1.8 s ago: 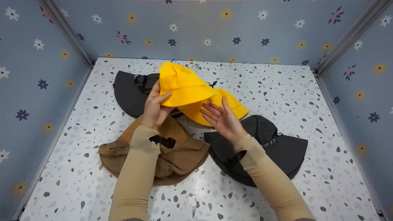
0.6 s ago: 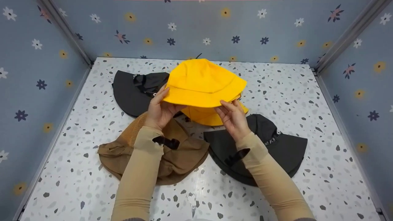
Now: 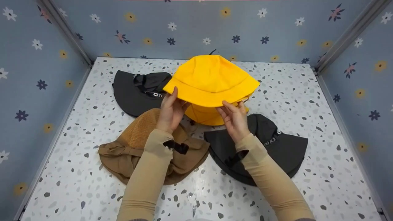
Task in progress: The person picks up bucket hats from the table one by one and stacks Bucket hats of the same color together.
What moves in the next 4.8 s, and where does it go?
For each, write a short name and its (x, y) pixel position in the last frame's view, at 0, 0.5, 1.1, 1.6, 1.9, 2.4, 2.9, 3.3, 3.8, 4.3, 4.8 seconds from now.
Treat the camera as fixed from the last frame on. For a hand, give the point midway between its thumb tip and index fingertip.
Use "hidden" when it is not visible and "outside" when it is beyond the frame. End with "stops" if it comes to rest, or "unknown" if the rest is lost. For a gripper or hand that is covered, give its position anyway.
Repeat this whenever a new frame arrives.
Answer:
yellow bucket hat: (211, 82) (213, 84) (209, 83) (204, 82) (203, 82) (201, 83) (204, 84) (209, 87) (215, 96) (218, 100) (217, 101)
left hand: (175, 82) (180, 86) (179, 86) (178, 85) (177, 85) (176, 85) (177, 86) (177, 89) (180, 93) (180, 97) (178, 97)
right hand: (223, 95) (223, 97) (220, 100) (227, 98) (230, 97) (229, 97) (233, 98) (235, 98) (241, 103) (242, 106) (241, 106)

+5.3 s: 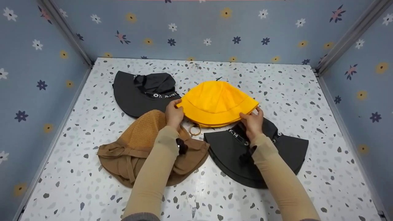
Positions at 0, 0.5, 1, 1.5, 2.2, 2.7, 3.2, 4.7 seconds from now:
left hand: (177, 101) (177, 102) (185, 100) (200, 102) unknown
right hand: (244, 106) (245, 106) (242, 104) (229, 102) (226, 107) (226, 108) unknown

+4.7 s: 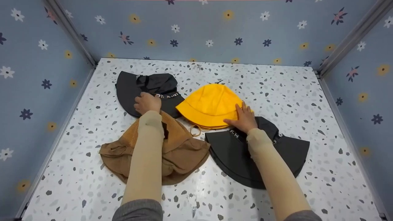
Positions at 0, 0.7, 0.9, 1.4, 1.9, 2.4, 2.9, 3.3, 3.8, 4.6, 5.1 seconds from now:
dark gray bucket hat with lettered band: (147, 91) (147, 91) (147, 91) (148, 93) (149, 92) (143, 87) (139, 84) (142, 78) (155, 71) (192, 65) (201, 67)
left hand: (147, 92) (133, 102) (133, 104) (134, 105) (131, 101) (125, 97) (120, 97) (124, 93) (138, 88) (171, 85) (178, 87)

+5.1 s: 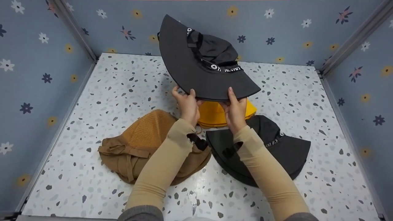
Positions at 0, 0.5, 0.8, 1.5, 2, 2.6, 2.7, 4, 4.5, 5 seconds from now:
dark gray bucket hat with lettered band: (204, 64) (212, 72) (211, 75) (215, 80) (211, 79) (213, 80) (214, 80) (225, 86) (229, 90) (235, 96)
left hand: (180, 84) (180, 82) (176, 80) (187, 81) (189, 83) (195, 87) (197, 87) (187, 81) stops
right hand: (229, 83) (230, 85) (232, 86) (243, 87) (246, 87) (251, 86) (251, 86) (261, 87) (264, 91) (274, 94)

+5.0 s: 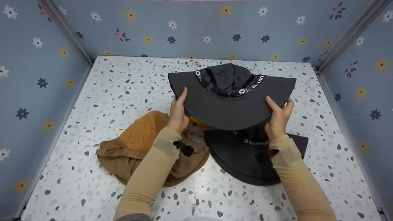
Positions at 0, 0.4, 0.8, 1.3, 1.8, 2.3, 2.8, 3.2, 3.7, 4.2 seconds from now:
dark gray bucket hat with lettered band: (231, 95) (237, 100) (248, 107) (259, 120) (265, 132) (264, 140) (261, 145) (259, 146) (257, 147) (256, 147)
left hand: (183, 84) (184, 85) (185, 89) (201, 98) (210, 109) (212, 121) (210, 127) (209, 128) (207, 130) (207, 131)
right hand: (270, 92) (285, 94) (301, 99) (312, 109) (316, 118) (314, 127) (308, 132) (303, 135) (298, 137) (298, 138)

